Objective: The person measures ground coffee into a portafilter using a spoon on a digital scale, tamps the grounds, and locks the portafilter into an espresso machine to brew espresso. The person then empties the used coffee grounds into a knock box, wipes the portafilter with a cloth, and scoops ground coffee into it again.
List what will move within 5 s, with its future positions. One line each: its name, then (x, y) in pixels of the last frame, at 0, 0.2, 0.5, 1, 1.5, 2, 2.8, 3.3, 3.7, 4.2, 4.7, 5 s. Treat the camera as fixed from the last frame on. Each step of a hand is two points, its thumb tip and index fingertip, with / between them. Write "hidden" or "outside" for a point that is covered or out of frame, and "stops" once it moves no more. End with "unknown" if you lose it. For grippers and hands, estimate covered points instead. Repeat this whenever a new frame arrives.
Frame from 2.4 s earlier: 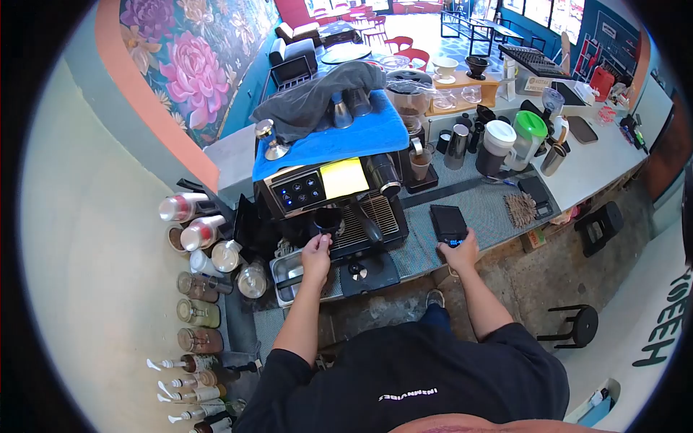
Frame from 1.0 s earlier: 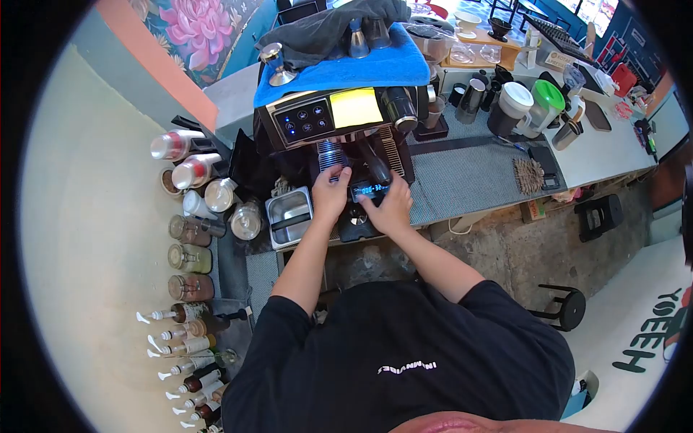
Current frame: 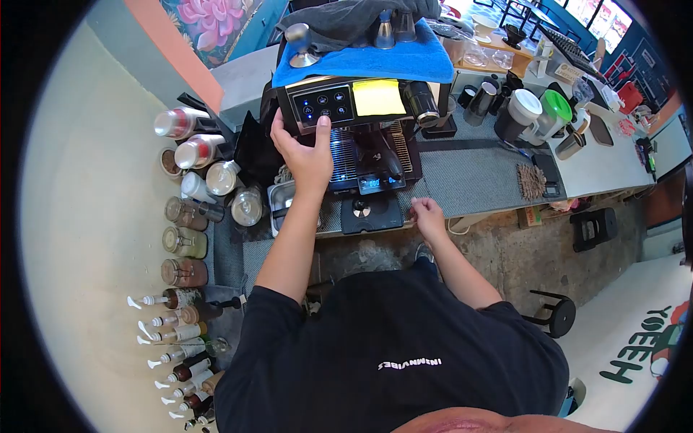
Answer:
left hand: (326, 120)/(283, 110) (325, 118)/(286, 111) (324, 117)/(281, 109) (324, 118)/(280, 112) (330, 169)/(299, 156) (383, 227)/(380, 220) (408, 211)/(402, 209) (421, 205)/(416, 202) (410, 213)/(407, 209) (371, 251)/(370, 245) (369, 252)/(368, 244) (316, 224)/(322, 227)
right hand: (412, 199)/(413, 205) (410, 204)/(411, 209) (387, 205)/(390, 199) (367, 210)/(365, 187) (374, 215)/(370, 188) (411, 201)/(412, 194) (432, 119)/(450, 107) (452, 144)/(462, 121) (434, 197)/(431, 182) (401, 225)/(413, 193) (401, 225)/(413, 192) unknown

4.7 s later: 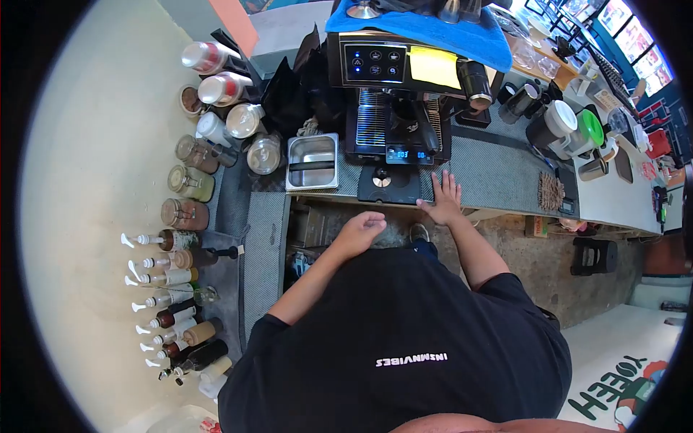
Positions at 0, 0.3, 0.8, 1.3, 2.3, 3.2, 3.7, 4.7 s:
left hand: (383, 223)/(383, 215) (333, 184)/(339, 189) (323, 184)/(329, 186) (379, 202)/(386, 207) (407, 215)/(411, 218) (406, 215)/(410, 219) (254, 169)/(297, 33) unknown

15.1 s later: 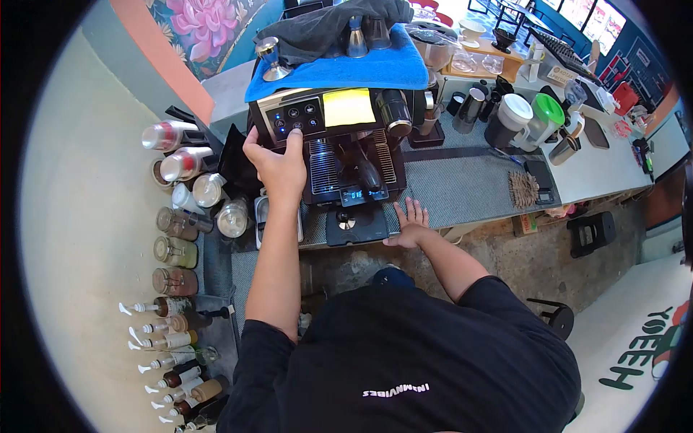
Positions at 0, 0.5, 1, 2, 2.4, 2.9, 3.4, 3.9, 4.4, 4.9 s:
left hand: (294, 130)/(258, 130) (295, 132)/(262, 129) (283, 146)/(253, 138) (294, 133)/(258, 131) (296, 131)/(260, 130) stops
right hand: (385, 244)/(398, 203) (391, 234)/(400, 205) (424, 130)/(438, 112) (394, 222)/(396, 201) (391, 224)/(395, 202) (386, 235)/(393, 200) (385, 236)/(392, 200) unknown

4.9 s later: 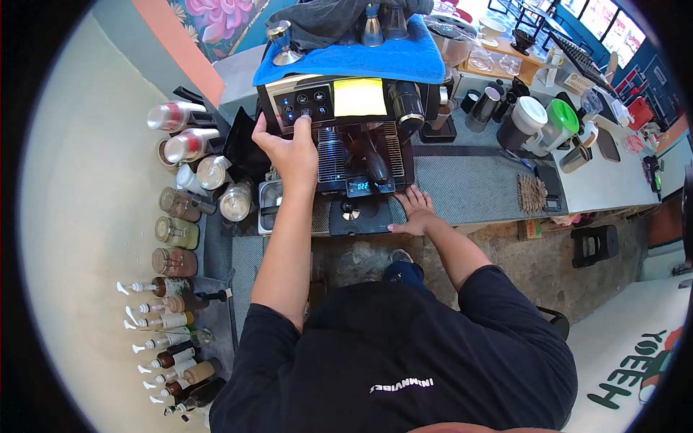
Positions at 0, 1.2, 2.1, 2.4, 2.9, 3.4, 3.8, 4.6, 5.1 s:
black digital scale: (369, 178) (369, 178) (367, 180) (367, 178) (372, 183) (467, 176) (468, 171) (457, 176) (457, 176)
small dark espresso cup: (362, 157) (362, 157) (362, 157) (358, 158) (361, 151) hidden hidden (348, 146) (348, 146)
black-handled portafilter: (372, 159) (372, 159) (372, 159) (372, 159) (372, 159) (372, 159) (372, 159) (327, 161) (332, 158)
left hand: (305, 115)/(269, 115) (305, 115)/(268, 114) (345, 165)/(332, 158) (349, 160)/(344, 160) (350, 162)/(353, 163) (344, 166)/(347, 166) (344, 168)/(341, 168) (311, 231)/(312, 226) (303, 235)/(307, 229)

